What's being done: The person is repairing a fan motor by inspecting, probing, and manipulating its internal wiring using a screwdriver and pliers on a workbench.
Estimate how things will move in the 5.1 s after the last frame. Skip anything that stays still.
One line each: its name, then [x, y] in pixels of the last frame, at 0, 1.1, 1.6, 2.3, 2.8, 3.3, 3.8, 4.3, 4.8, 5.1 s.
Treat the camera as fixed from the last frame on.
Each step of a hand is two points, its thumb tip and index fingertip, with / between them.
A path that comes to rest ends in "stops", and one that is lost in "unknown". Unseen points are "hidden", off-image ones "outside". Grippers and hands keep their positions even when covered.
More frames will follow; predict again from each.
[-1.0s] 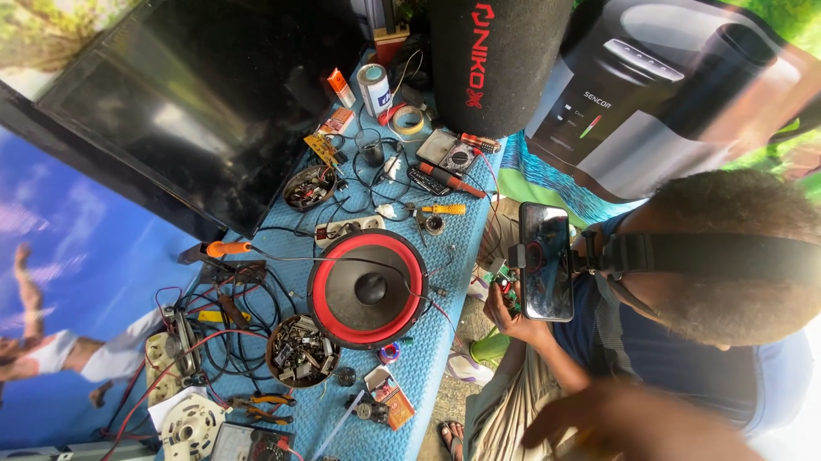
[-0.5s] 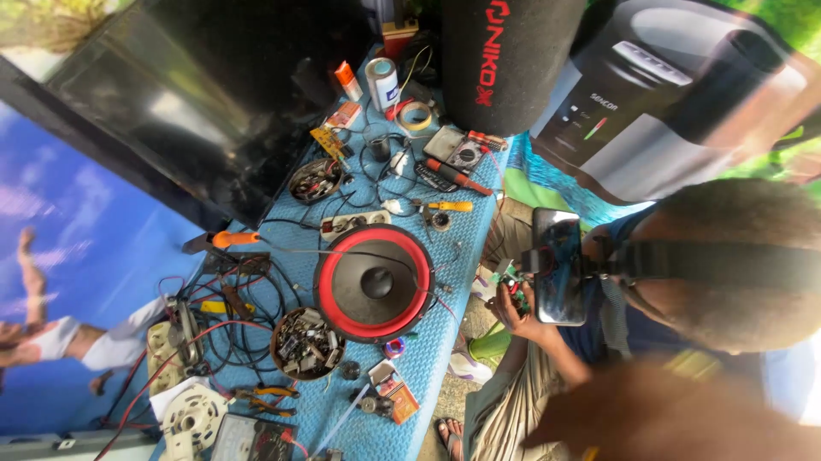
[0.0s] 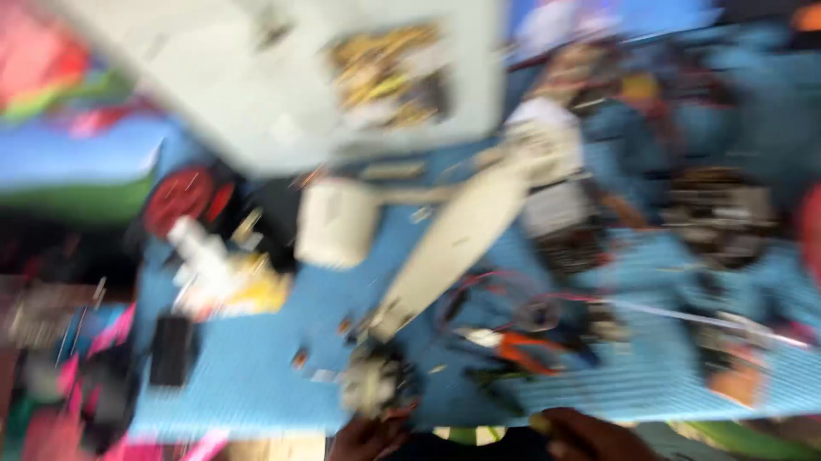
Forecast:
yellow-handled screwdriver: [540, 424] [397, 426] outside [388, 458] [396, 455] outside [377, 448] [379, 435] [378, 422] [380, 420]
right hand: [549, 443]/[538, 417] [374, 434]/[381, 405] [356, 458]/[352, 440] [347, 456]/[342, 444] [347, 453]/[341, 443] outside/[333, 453] outside/[331, 453] [351, 456]/[336, 450] [355, 447]/[338, 445] [356, 447]/[339, 444]

